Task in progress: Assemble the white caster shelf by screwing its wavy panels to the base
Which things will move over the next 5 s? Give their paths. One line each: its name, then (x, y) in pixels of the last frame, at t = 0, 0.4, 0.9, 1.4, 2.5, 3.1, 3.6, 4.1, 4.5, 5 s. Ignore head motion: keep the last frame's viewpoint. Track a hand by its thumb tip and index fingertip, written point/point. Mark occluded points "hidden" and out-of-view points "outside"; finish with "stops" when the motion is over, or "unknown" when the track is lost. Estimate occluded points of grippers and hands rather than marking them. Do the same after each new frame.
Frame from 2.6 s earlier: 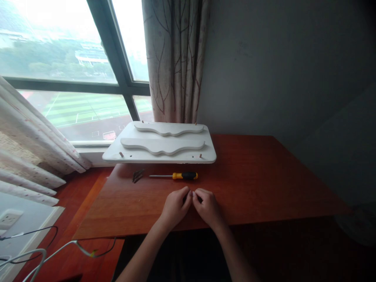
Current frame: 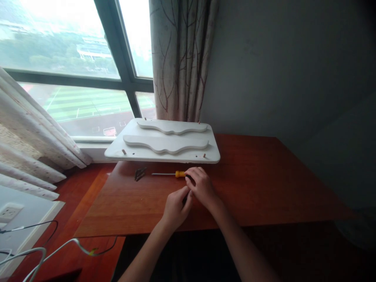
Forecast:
yellow and black screwdriver: (180, 174) (180, 177) (180, 174) (186, 180) (214, 195) (217, 196) stops
bunch of dark screws: (140, 174) (140, 174) (140, 174) (141, 174) hidden (183, 198) (177, 201) stops
white shelf base board: (165, 140) (165, 140) (165, 140) (165, 140) (165, 140) (165, 140) (165, 140) (166, 139) (175, 143) (192, 151)
white wavy panel: (172, 128) (172, 128) (172, 128) (172, 128) (172, 128) (172, 128) (172, 128) (172, 128) (179, 131) (195, 137)
white wavy panel: (165, 145) (165, 145) (165, 145) (165, 145) (165, 145) (165, 145) (165, 145) (165, 145) (174, 149) (193, 158)
left hand: (190, 192)/(187, 202) (190, 193)/(187, 203) (190, 192)/(189, 202) (148, 172)/(137, 168) (181, 197)/(179, 198) (183, 199)/(181, 197) (138, 166)/(136, 165) (109, 150)/(108, 147) (117, 154)/(116, 152) (135, 163)/(134, 162)
right hand: (188, 178)/(183, 175) (188, 177)/(183, 175) (185, 177)/(181, 172) (193, 180)/(186, 179) (225, 197)/(216, 193) (226, 200)/(218, 193) (227, 177)/(224, 172) unknown

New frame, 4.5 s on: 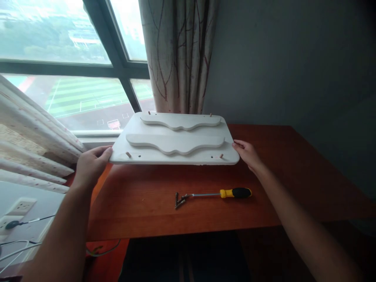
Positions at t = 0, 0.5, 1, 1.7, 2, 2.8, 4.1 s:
white shelf base board: (176, 137) (195, 145) (200, 147) stops
white wavy panel: (180, 122) (198, 129) (202, 131) (203, 133) (204, 132) (202, 127) (202, 113)
white wavy panel: (175, 144) (197, 154) (202, 157) stops
left hand: (112, 151)/(111, 149) (132, 162)/(132, 160) (135, 166)/(135, 164) (149, 139)/(147, 135) (168, 134)/(168, 124) (169, 130)/(172, 126) (171, 113)/(169, 114)
right hand: (230, 142)/(229, 139) (255, 151)/(253, 148) (260, 152)/(257, 150) (257, 136)/(255, 132) (235, 134)/(234, 126) (239, 130)/(231, 125) (230, 112)/(230, 112)

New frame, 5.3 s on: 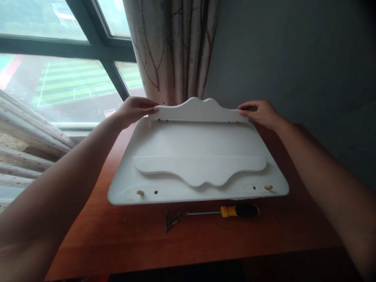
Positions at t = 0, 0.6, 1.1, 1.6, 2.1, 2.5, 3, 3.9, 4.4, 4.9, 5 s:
white wavy panel: (202, 169) (202, 169) (202, 169) (202, 169) (202, 169) (202, 169) (203, 167) (202, 154) (201, 148) (201, 152) (202, 157)
right hand: (238, 113)/(237, 110) (237, 116)/(235, 114) (237, 116)/(235, 115) (238, 118)/(234, 115) (238, 118)/(233, 116) (242, 125)/(238, 116) (260, 166)/(254, 158) (260, 158)/(248, 152) (256, 152)/(245, 145) (264, 158)/(255, 153) (264, 163)/(255, 158)

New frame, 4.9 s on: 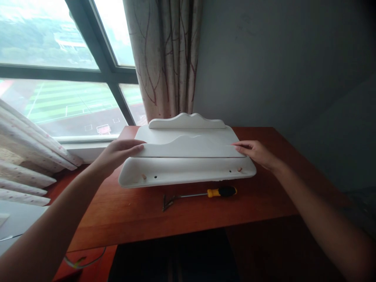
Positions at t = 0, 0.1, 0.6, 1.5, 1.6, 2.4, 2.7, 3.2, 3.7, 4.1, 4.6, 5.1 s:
white wavy panel: (190, 148) (190, 152) (191, 158) (194, 163) (194, 165) stops
left hand: (144, 148)/(146, 145) (145, 151)/(147, 149) (146, 158)/(147, 157) (143, 170)/(145, 163) (142, 172)/(143, 164) (142, 178)/(140, 168) (142, 178)/(140, 168) (142, 176)/(141, 168) (141, 174)/(139, 164) (141, 175)/(139, 166) (143, 177)/(141, 167) (140, 176)/(138, 167)
right hand: (234, 148)/(230, 147) (234, 151)/(230, 150) (237, 157)/(233, 156) (242, 161)/(238, 158) (243, 163)/(239, 159) (245, 168)/(240, 164) (245, 168)/(240, 164) (246, 168)/(240, 164) (247, 164)/(242, 159) (247, 165)/(242, 161) (245, 168)/(240, 164) (248, 165)/(243, 159)

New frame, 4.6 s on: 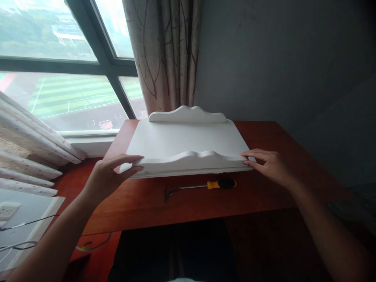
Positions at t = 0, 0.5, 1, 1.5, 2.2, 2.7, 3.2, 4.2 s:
left hand: (143, 168)/(141, 159) (141, 167)/(139, 158) (142, 168)/(140, 159) (142, 167)/(140, 159) (145, 169)/(143, 161) (144, 170)/(142, 161) (135, 162)/(136, 157) (128, 147)/(132, 139)
right hand: (245, 161)/(240, 156) (248, 157)/(243, 152) (248, 157)/(242, 153) (248, 159)/(242, 155) (245, 161)/(240, 156) (245, 162)/(240, 156) (250, 155)/(245, 151) (245, 146)/(243, 139)

